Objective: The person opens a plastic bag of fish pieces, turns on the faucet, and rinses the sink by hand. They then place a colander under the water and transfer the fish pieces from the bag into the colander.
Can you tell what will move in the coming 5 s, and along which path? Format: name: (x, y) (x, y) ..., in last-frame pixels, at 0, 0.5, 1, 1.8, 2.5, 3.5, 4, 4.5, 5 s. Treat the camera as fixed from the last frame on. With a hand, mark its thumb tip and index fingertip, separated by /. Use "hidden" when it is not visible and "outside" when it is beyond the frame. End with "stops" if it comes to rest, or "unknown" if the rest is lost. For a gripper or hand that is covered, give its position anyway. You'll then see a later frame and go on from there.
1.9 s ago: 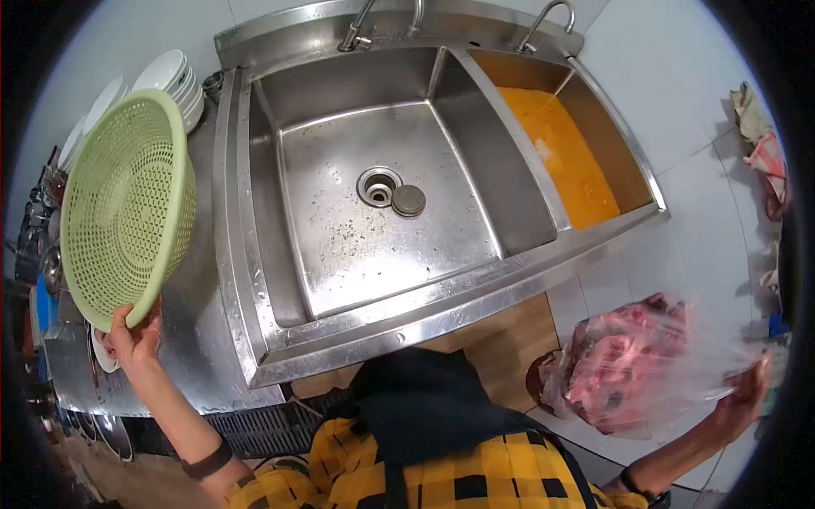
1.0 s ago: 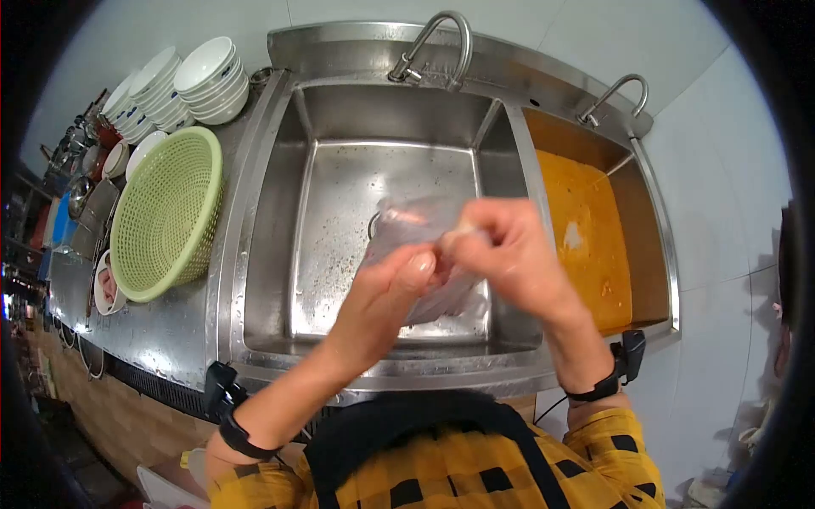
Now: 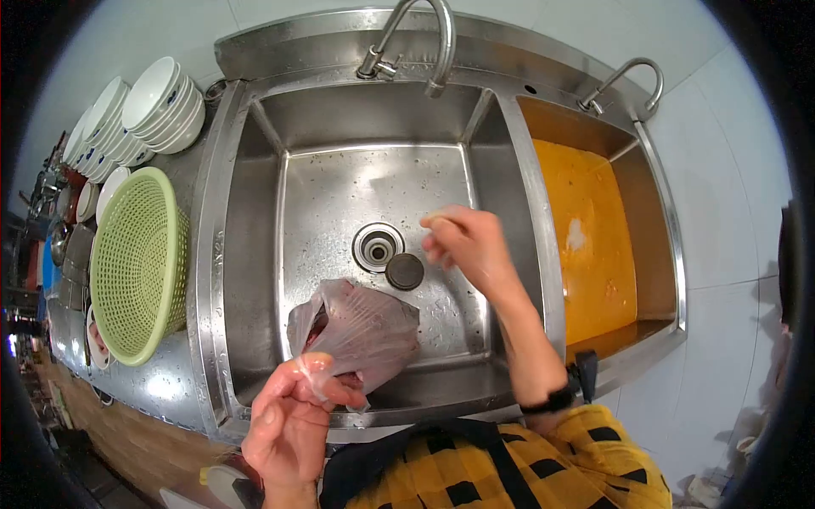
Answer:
clear plastic bag of fish: (354, 333) (352, 317) (363, 309) (333, 307) (312, 313) (297, 317) (298, 313) (283, 326) (280, 345)
round metal drain cover: (405, 271) (417, 255) (481, 77) stops
left hand: (264, 410)/(319, 356) (271, 406)/(313, 350) (299, 390)/(341, 349) (264, 394)/(316, 355) (192, 417)/(250, 366) (154, 417)/(207, 359) (156, 422)/(214, 354) (140, 420)/(196, 349) (144, 398)/(161, 379)
right hand: (430, 230)/(422, 227) (415, 261)/(410, 243) (481, 81)/(473, 88) (391, 57)/(396, 57) (429, 164)/(440, 142) (391, 168)/(382, 157) (386, 138)/(390, 160) (468, 297)/(470, 290) (462, 359)/(470, 359)

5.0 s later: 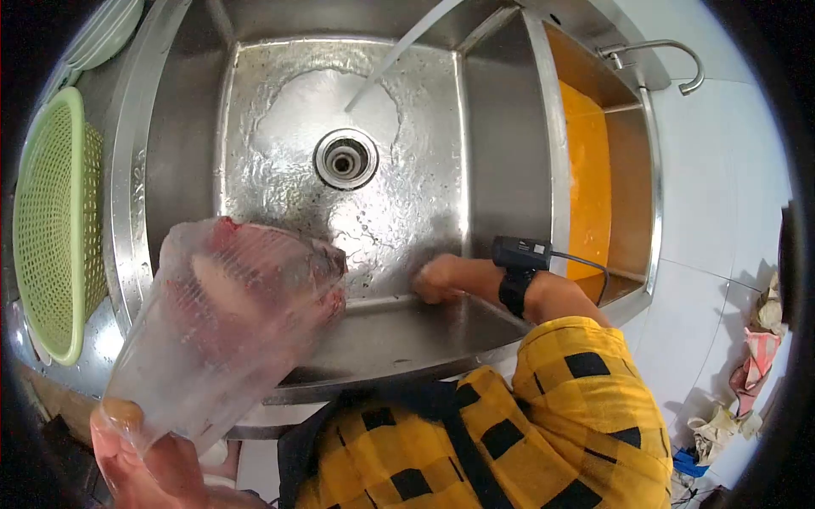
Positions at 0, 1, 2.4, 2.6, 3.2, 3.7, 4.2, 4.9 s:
clear plastic bag of fish: (232, 312) (247, 316) (247, 225) (258, 224) (345, 149) (417, 78) (408, 67) (398, 74)
right hand: (441, 297)/(449, 298) (331, 163)/(328, 147) (280, 72)/(286, 51) (235, 156)/(226, 125) (416, 110)/(414, 104) (407, 73)/(399, 60) (492, 44)/(473, 47) (496, 40)/(468, 34)

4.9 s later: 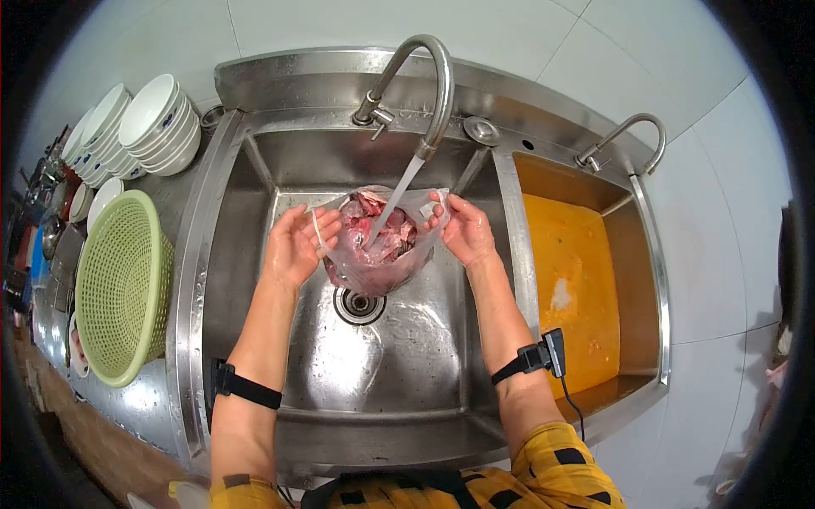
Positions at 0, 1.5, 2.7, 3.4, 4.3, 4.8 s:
clear plastic bag of fish: (377, 242) (372, 256) (369, 253) (369, 255) (367, 246) (359, 240)
left hand: (301, 206)/(324, 209) (303, 211)/(321, 218) (300, 222)/(318, 227) (298, 230)/(316, 234) (255, 192)/(282, 194) (263, 174)/(292, 185)
right hand: (453, 197)/(432, 196) (455, 218)/(442, 223) (455, 217)/(440, 219) (438, 230)/(427, 237) (450, 213)/(445, 221) (433, 199)/(428, 204)

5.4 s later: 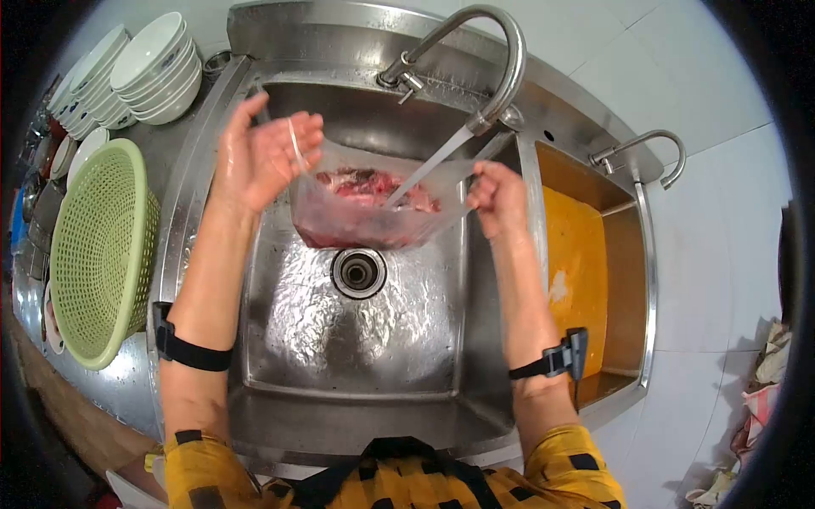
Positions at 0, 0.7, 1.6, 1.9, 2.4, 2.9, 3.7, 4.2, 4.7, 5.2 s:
clear plastic bag of fish: (372, 204) (373, 214) (374, 229) (378, 230) (383, 228) (388, 225) (381, 228) (372, 234) (347, 225) (354, 237)
left hand: (272, 101)/(314, 123) (310, 128)/(335, 152) (337, 155)/(359, 171) (345, 146)/(365, 162) (352, 147)/(376, 164) (350, 148)/(375, 166) (346, 155)/(370, 170) (357, 162)/(381, 175) (383, 172)/(398, 182) (278, 191)/(285, 174)
right hand: (477, 167)/(470, 173) (457, 173)/(449, 175) (460, 180)/(433, 192) (478, 178)/(444, 191) (492, 173)/(464, 185) (496, 176)/(470, 187) (481, 180)/(449, 191) (476, 182)/(444, 194) (451, 184)/(416, 201) (432, 179)/(418, 203)

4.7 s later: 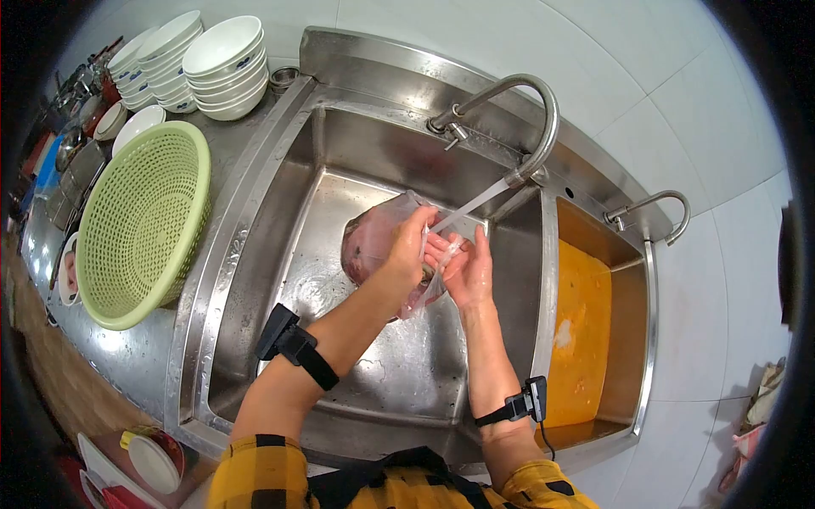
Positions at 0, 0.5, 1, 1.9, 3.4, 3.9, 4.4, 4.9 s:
green plastic colander: (144, 224) (144, 224) (146, 223) (380, 228) (370, 242) stops
clear plastic bag of fish: (388, 249) (393, 261) (396, 345) (434, 389) (438, 355) (448, 367) (454, 365) (434, 365)
left hand: (429, 208)/(437, 219) (361, 205)/(362, 193) (94, 288)/(75, 278) (279, 253)/(284, 231) (461, 356)/(459, 386) (407, 340)/(432, 348) (385, 322)/(411, 323) (370, 318)/(394, 318)
right hand: (483, 227)/(452, 237) (468, 220)/(453, 239) (480, 328)/(462, 341) (475, 395)/(465, 400) (469, 370)/(458, 372) (499, 367)/(503, 368) (400, 362)/(405, 328) (411, 362)/(408, 338)

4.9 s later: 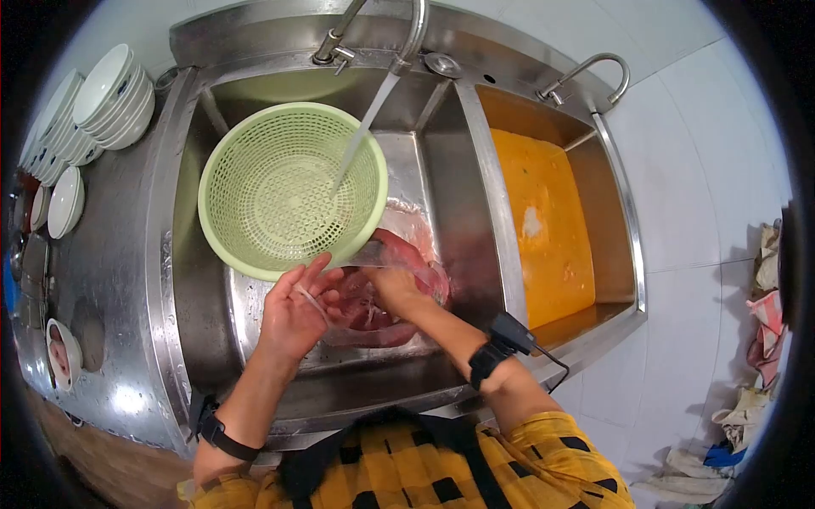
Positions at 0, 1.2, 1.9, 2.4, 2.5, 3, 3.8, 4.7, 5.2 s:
clear plastic bag of fish: (385, 290) (374, 292) (391, 285) (376, 287) (378, 287) (357, 290) (356, 275) (352, 290) (357, 298)
handful of raw fish pieces: hidden (366, 171) (283, 206) stops
handful of raw fish pieces: hidden hidden hidden hidden hidden (399, 284) (288, 175) stops
left hand: (300, 264)/(328, 255) (295, 274)/(322, 270) (304, 282)/(331, 278) (304, 286)/(331, 281) (302, 285)/(328, 280) (281, 281)/(308, 270) (282, 279)/(307, 270) (277, 294)/(301, 287) (256, 297)/(275, 287)
right hand: (377, 296)/(365, 273) (380, 172)/(364, 125) (351, 318)/(347, 283) (354, 307)/(347, 294) (358, 314)/(349, 299) (400, 312)/(383, 279) (336, 301)/(336, 296) (360, 343)/(336, 322) (360, 325)/(348, 319)

